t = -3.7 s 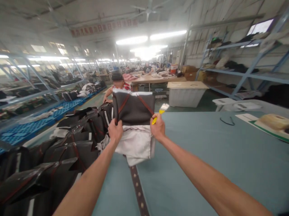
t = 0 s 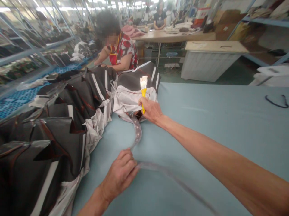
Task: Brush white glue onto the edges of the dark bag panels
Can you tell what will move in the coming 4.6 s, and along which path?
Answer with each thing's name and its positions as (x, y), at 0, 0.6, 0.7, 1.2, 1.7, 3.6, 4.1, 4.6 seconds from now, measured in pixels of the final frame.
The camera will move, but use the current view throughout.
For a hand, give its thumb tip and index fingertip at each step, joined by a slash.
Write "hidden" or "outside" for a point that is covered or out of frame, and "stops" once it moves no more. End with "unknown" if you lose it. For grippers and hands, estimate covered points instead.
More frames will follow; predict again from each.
yellow-handled glue brush: (144, 93) (140, 93) (141, 93) (144, 93) (141, 100) (149, 116) (150, 115) (153, 114)
dark bag with pale lining and studded strap: (136, 90) (136, 91) (136, 91) (135, 92) (134, 90) (136, 96) stops
left hand: (136, 166)/(137, 170) (118, 156)/(106, 151) (115, 158)/(108, 153) (137, 133)/(139, 137) (136, 108)/(137, 110) unknown
right hand: (144, 108)/(138, 105) (143, 109)/(136, 105) (142, 108)/(136, 104) (143, 110)/(138, 107) (141, 115)/(136, 115) (146, 126)/(142, 126) (147, 125)/(144, 124) (147, 123)/(145, 123)

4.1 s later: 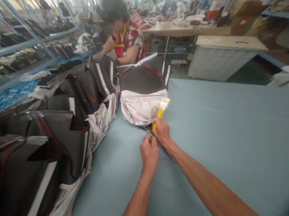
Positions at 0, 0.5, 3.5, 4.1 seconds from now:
dark bag with pale lining and studded strap: (144, 93) (144, 93) (163, 87) (163, 87)

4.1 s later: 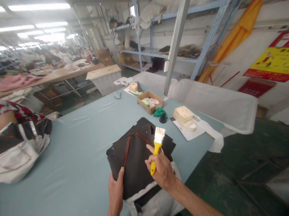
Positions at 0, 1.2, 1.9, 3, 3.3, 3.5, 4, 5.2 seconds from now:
yellow-handled glue brush: (157, 149) (158, 124) (150, 127) (142, 131) (141, 131) (141, 134) (129, 140) (138, 132)
dark bag with brown trim and pale lining: (142, 168) (146, 157) (143, 160) (142, 156) (143, 158) (142, 158) (139, 152) (142, 154)
left hand: (122, 166)/(120, 168) (125, 156)/(121, 155) (124, 162)/(121, 169) (125, 157)/(122, 161) (125, 159)/(122, 160) (124, 159)/(122, 160) (126, 155)/(124, 154) (128, 159)/(125, 156)
right hand: (150, 158)/(150, 162) (156, 130)/(154, 128) (151, 128)/(150, 130) (143, 132)/(142, 135) (141, 131)/(141, 134) (141, 131)/(141, 135) (128, 139)/(128, 143) (138, 130)/(138, 134)

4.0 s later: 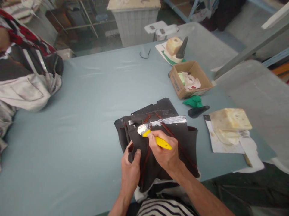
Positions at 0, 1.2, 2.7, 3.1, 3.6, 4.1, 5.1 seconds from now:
yellow-handled glue brush: (152, 136) (172, 133) (173, 130) (171, 135) (196, 124) (219, 134) (164, 147)
dark bag with brown trim and pale lining: (160, 157) (163, 161) (158, 154) (155, 155) (158, 155) (165, 157) (158, 164)
left hand: (139, 148)/(135, 140) (140, 152)/(135, 143) (139, 148)/(130, 142) (135, 147)/(127, 143) (137, 147)/(126, 142) (137, 149)/(132, 141) (135, 151)/(136, 141)
right hand: (151, 135)/(148, 140) (173, 131)/(169, 135) (177, 127)/(174, 130) (173, 132)/(168, 135) (198, 123)/(191, 125) (216, 131)/(208, 130) (165, 143)/(160, 145)

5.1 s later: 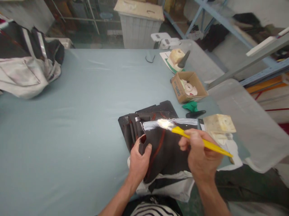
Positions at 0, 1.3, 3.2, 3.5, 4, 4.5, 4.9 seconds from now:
yellow-handled glue brush: (187, 135) (222, 156) (200, 164) (184, 161) (221, 164) (228, 146) (222, 134)
left hand: (149, 143)/(147, 136) (163, 163)/(147, 145) unknown
right hand: (190, 131)/(182, 134) (214, 157)/(209, 150) (190, 170)/(192, 168) (174, 167)/(174, 166) (226, 186)/(214, 164) (247, 151)/(225, 142) (250, 139)/(224, 134)

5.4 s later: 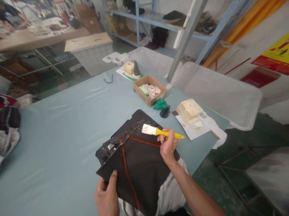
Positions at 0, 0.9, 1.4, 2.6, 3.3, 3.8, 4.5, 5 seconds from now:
yellow-handled glue brush: (162, 133) (154, 129) (150, 125) (137, 142) (127, 156) (117, 160) (118, 163) (124, 158)
dark bag with brown trim and pale lining: (144, 171) (142, 169) (143, 169) (140, 172) (135, 181) (138, 180) (138, 178) (139, 177)
left hand: (116, 169)/(115, 171) (115, 173)/(114, 177) (116, 173)/(115, 177) (115, 177)/(117, 176) (112, 183)/(117, 179) (114, 182)/(118, 182) (114, 181)/(118, 179) (115, 181)/(117, 177)
right hand: (172, 129)/(164, 131) (155, 127)/(152, 129) (150, 120)/(149, 125) (135, 139)/(134, 144) (126, 152)/(127, 155) (112, 158)/(115, 162) (115, 162)/(116, 165) (119, 159)/(120, 163)

